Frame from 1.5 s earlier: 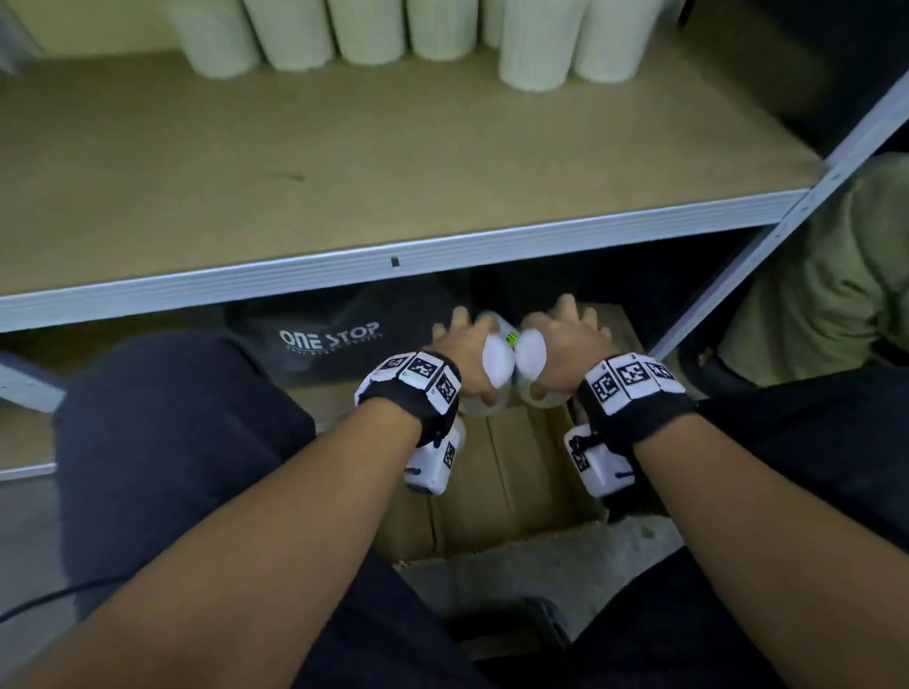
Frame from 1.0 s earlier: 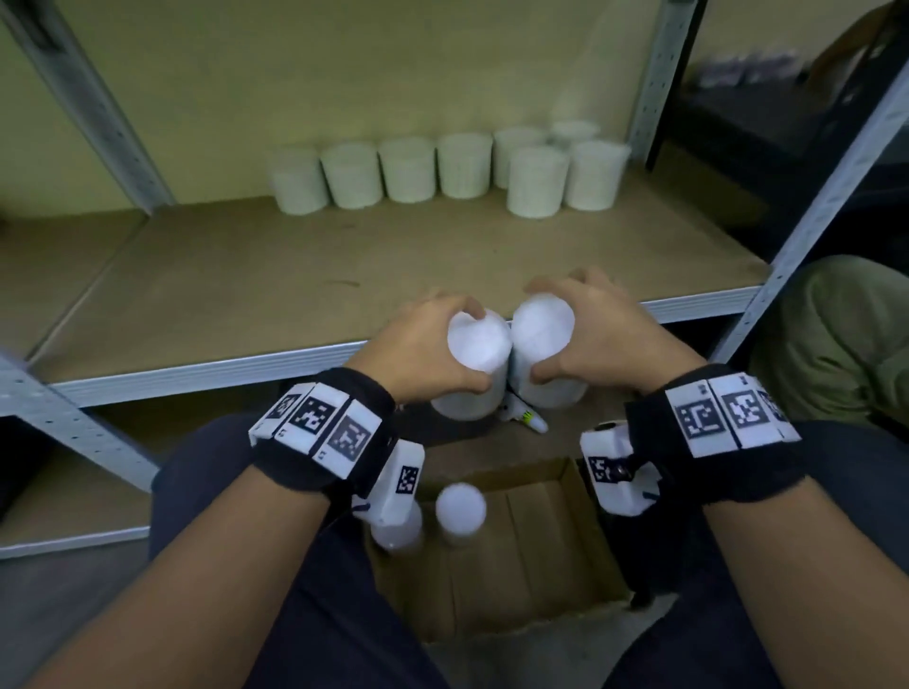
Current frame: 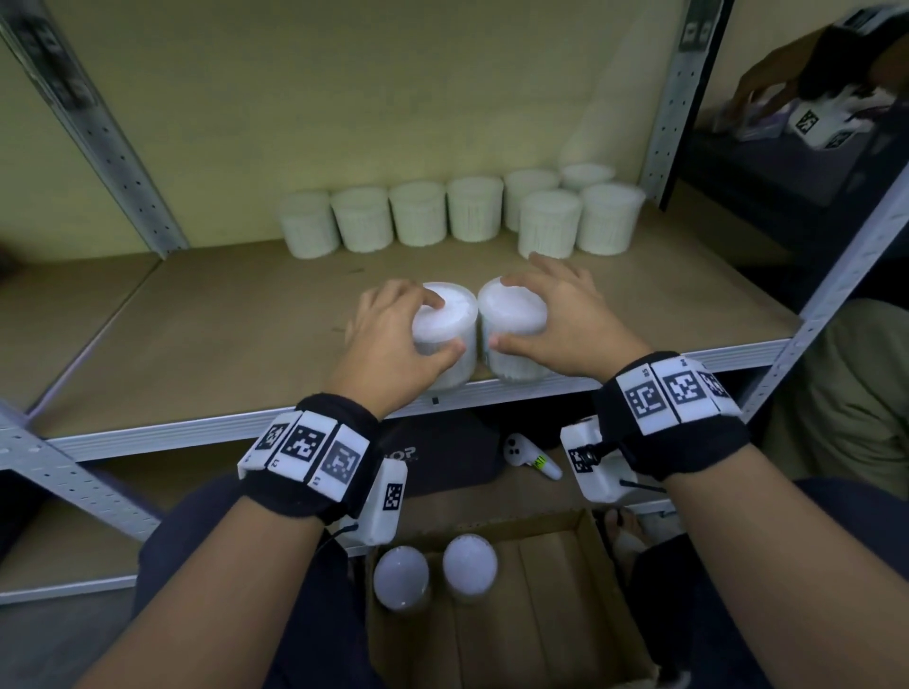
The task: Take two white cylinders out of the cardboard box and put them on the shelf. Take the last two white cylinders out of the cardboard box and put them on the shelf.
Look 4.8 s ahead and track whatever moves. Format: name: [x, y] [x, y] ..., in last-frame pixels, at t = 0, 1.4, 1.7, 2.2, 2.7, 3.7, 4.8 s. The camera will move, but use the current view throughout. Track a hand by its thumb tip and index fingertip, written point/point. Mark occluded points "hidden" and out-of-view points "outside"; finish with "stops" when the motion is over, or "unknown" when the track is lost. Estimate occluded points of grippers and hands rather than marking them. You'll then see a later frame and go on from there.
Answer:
white cylindrical tub: [446, 334] [436, 279] [434, 259] [435, 240] [436, 234] [421, 250] [421, 250]
white cylindrical tub: [513, 328] [494, 274] [488, 255] [483, 235] [481, 231] [485, 241] [485, 241]
left hand: [462, 343]/[443, 307] [425, 268]/[433, 256] [425, 248]/[428, 238] [422, 227]/[431, 222] [438, 237]/[429, 212] [412, 434]/[406, 419] [407, 557]/[406, 531]
right hand: [490, 342]/[501, 283] [508, 261]/[495, 259] [501, 241]/[490, 241] [495, 221]/[486, 221] [492, 226]/[484, 212] [476, 416]/[467, 408] [458, 552]/[463, 529]

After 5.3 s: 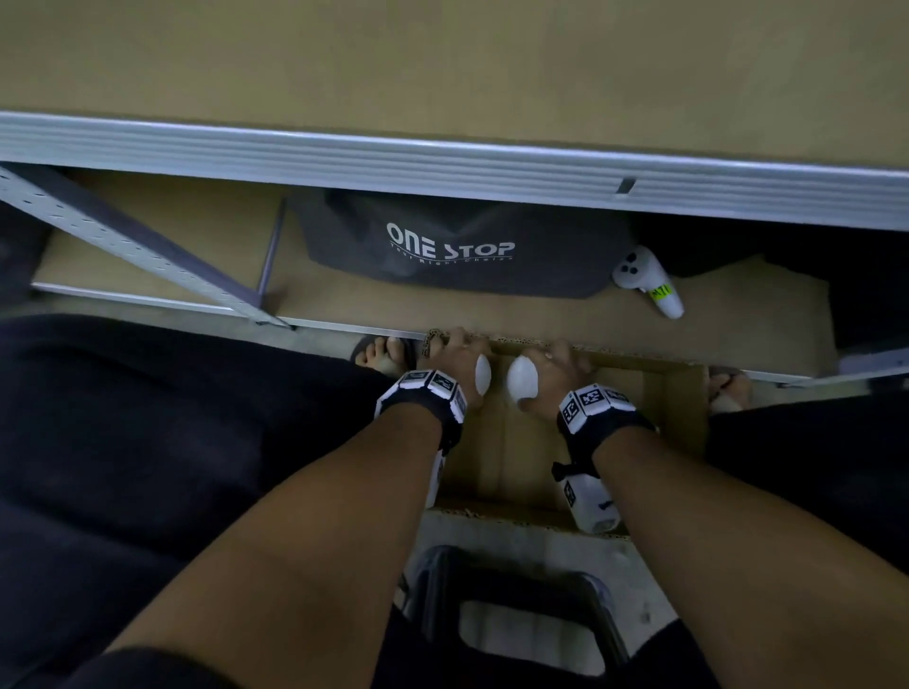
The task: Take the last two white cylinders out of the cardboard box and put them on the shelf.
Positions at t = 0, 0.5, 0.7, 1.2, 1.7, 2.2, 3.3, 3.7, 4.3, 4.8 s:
white cylindrical tub: [476, 376] [477, 382] [474, 382] [495, 357] [537, 307] [557, 192] [549, 13] [550, 5] outside outside
white cylindrical tub: [525, 379] [521, 385] [524, 385] [555, 364] [624, 322] [756, 242] outside outside outside outside
left hand: [476, 386]/[483, 353] [476, 392]/[480, 366] [472, 392]/[477, 353] [503, 400]/[500, 331] [566, 380]/[563, 260] [681, 296]/outside outside outside outside outside
right hand: [522, 406]/[526, 359] [517, 416]/[521, 362] [523, 418]/[525, 364] [550, 403]/[556, 328] [616, 383]/[613, 260] [756, 348]/[784, 36] outside outside outside outside

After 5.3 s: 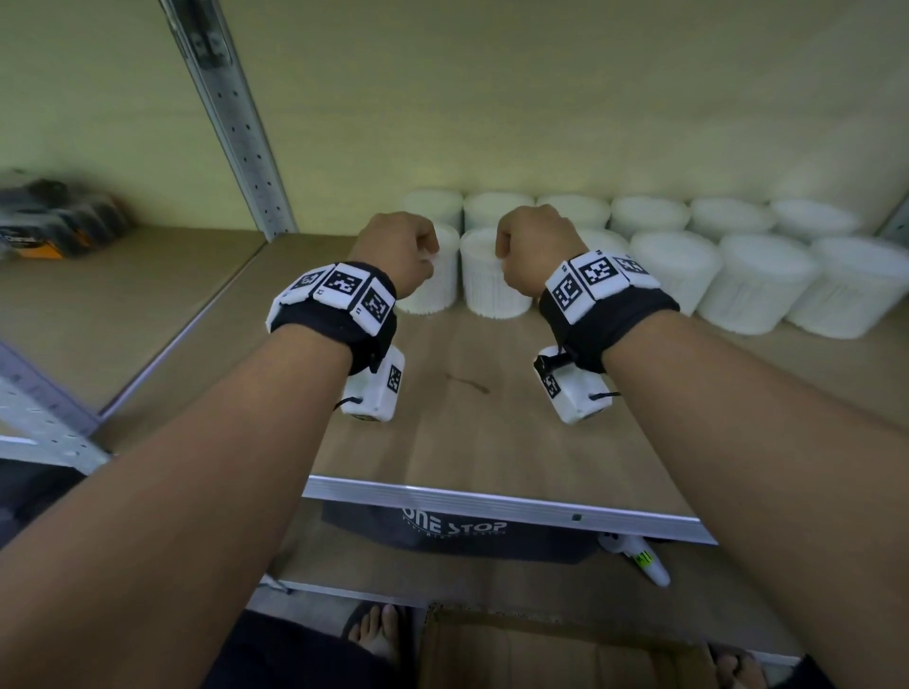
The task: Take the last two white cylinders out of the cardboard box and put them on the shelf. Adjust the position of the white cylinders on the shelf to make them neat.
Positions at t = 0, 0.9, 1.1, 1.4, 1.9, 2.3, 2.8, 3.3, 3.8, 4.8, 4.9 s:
white cylindrical tub: [432, 269] [399, 267] stops
white cylindrical tub: [493, 273] [516, 262] stops
white cylindrical tub: [756, 283] [756, 283] [756, 283] [756, 283] [777, 284] stops
left hand: [423, 260]/[432, 248] [599, 209]/[587, 179] [700, 217]/[680, 186] [823, 241]/[792, 205] [816, 267]/[779, 238] stops
right hand: [523, 257]/[509, 254] [656, 226]/[652, 204] [765, 229]/[761, 207] [871, 248]/[878, 227] [867, 261]/[884, 252] [899, 257]/[869, 233] [846, 254]/[881, 243] [849, 242]/[881, 226] [877, 263]/[847, 241] [865, 250]/[866, 236] [841, 252]/[875, 244]

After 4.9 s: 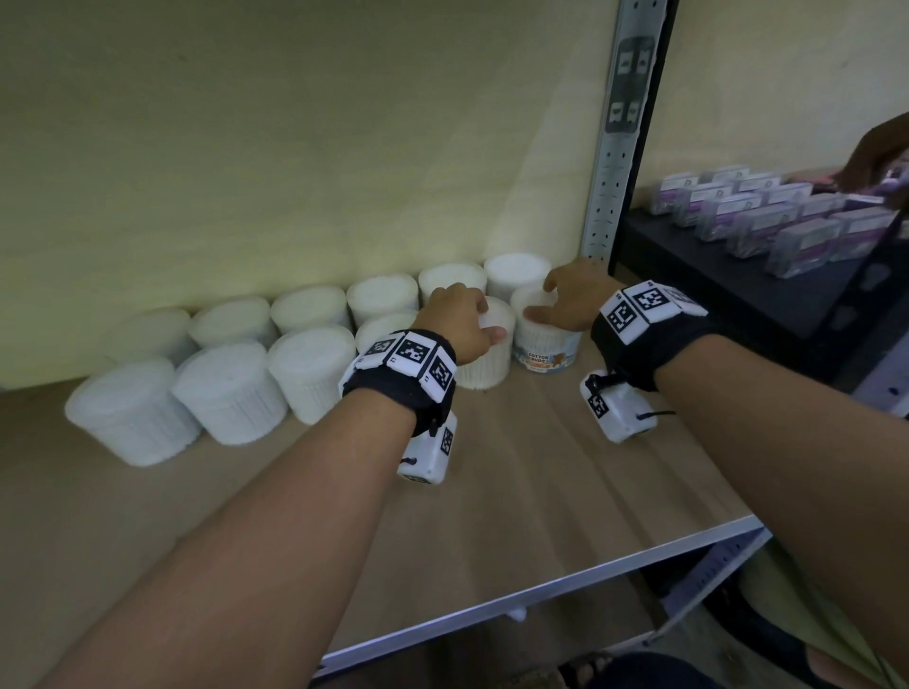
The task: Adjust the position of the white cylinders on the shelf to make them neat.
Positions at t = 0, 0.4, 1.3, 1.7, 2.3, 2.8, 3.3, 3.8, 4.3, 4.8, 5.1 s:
white cylindrical tub: [483, 347] [484, 346] [484, 346] [479, 346] [481, 347] [484, 346] [481, 346] [485, 346] [482, 346] [488, 358] [508, 393]
white cylindrical tub: [545, 331] [546, 331] [548, 331] [548, 330] [549, 330] [550, 330] [549, 331] [549, 330] [549, 330] [559, 343] [591, 380]
left hand: [503, 330]/[482, 306] [502, 329]/[482, 306] [503, 329]/[484, 305] [472, 334]/[495, 309] [500, 324]/[478, 298] [502, 316]/[475, 297] [482, 324]/[493, 293] [508, 319]/[474, 303] [493, 326]/[487, 294] [504, 340]/[492, 303] [530, 378]/[517, 336]
right hand: [523, 307]/[553, 290] [547, 317]/[533, 294] [538, 316]/[540, 289] [539, 316]/[540, 289] [539, 316]/[542, 289] [538, 316]/[541, 290] [539, 317]/[541, 291] [539, 315]/[541, 291] [539, 317]/[543, 290] [548, 326]/[552, 297] [578, 362]/[580, 326]

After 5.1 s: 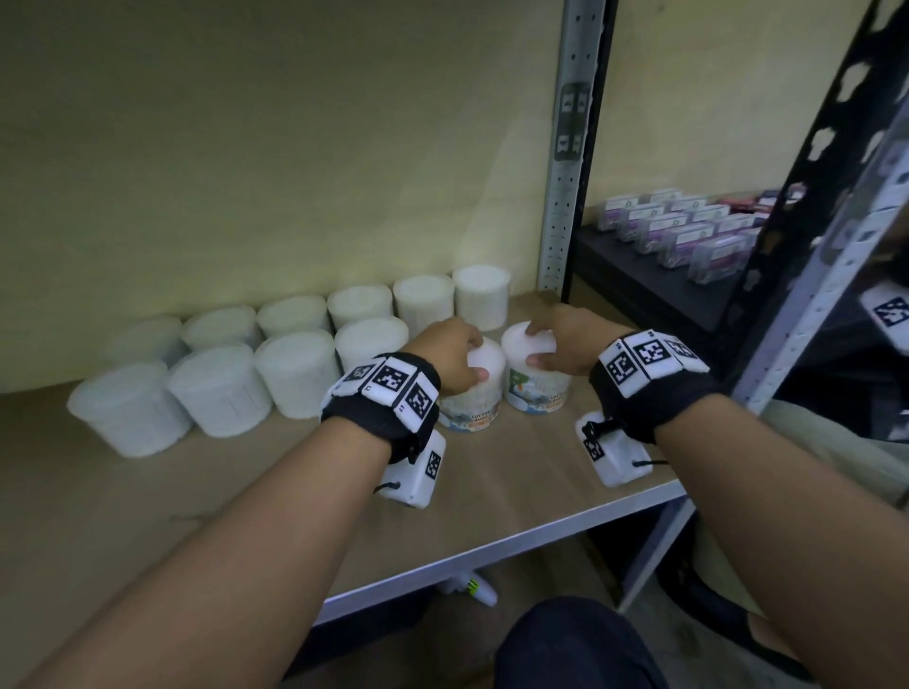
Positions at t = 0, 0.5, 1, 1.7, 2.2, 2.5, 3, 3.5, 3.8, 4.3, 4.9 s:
white cylindrical tub: [371, 342] [371, 342] [371, 342] [371, 342] [371, 342] [359, 361] stops
white cylindrical tub: [472, 386] [508, 447] [518, 459] [500, 473] stops
white cylindrical tub: [535, 369] [590, 431] [603, 447] [564, 390] stops
left hand: [486, 369]/[476, 335] [534, 433]/[518, 390] [545, 451]/[525, 403] [406, 381]/[401, 346] [300, 346]/[293, 318] [311, 352]/[297, 325] [313, 355]/[301, 330] stops
right hand: [528, 356]/[532, 326] [577, 415]/[574, 373] [588, 427]/[585, 385] [468, 364]/[472, 343] [347, 336]/[372, 312] [339, 347]/[375, 323] [342, 347]/[375, 315] [368, 344]/[354, 322] [334, 347]/[374, 320] [365, 352]/[358, 322] [356, 345]/[367, 314]

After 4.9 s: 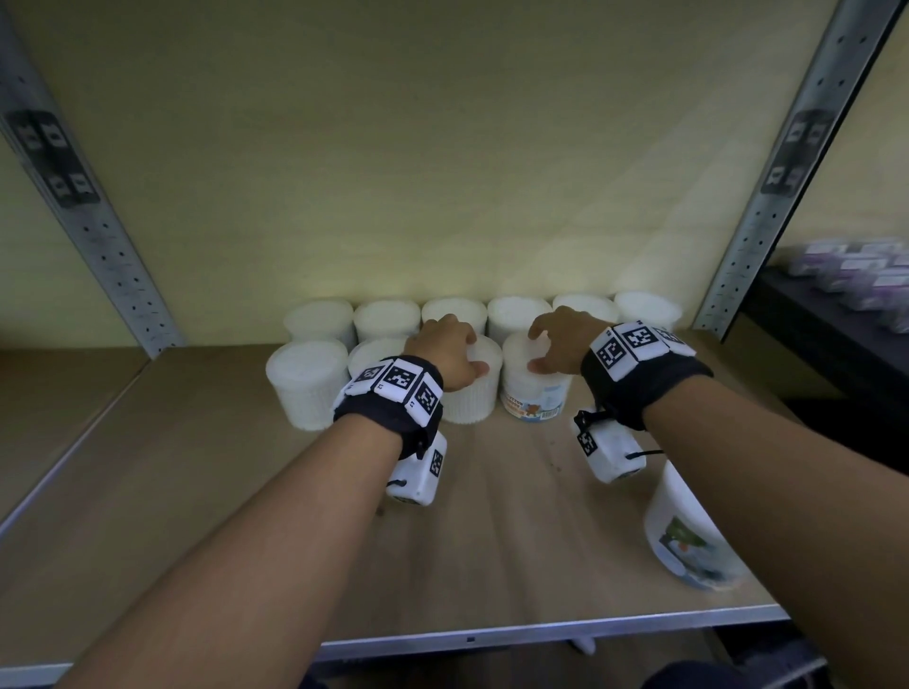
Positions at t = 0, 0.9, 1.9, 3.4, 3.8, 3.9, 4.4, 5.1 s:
white cylindrical tub: [469, 381] [470, 381] [467, 382] [469, 382] [468, 381] [470, 382] [469, 382] [480, 426]
white cylindrical tub: [535, 378] [536, 378] [536, 378] [536, 379] [535, 379] [536, 379] [535, 379] [552, 424]
left hand: [487, 364]/[470, 336] [487, 364]/[472, 335] [458, 366]/[484, 337] [481, 360]/[472, 333] [477, 347]/[478, 324] [489, 349]/[466, 330] [483, 363]/[478, 331] [496, 406]/[487, 367]
right hand: [528, 361]/[536, 329] [526, 364]/[531, 329] [538, 364]/[524, 328] [539, 363]/[525, 330] [540, 365]/[524, 331] [540, 365]/[524, 331] [539, 366]/[523, 330] [554, 408]/[543, 367]

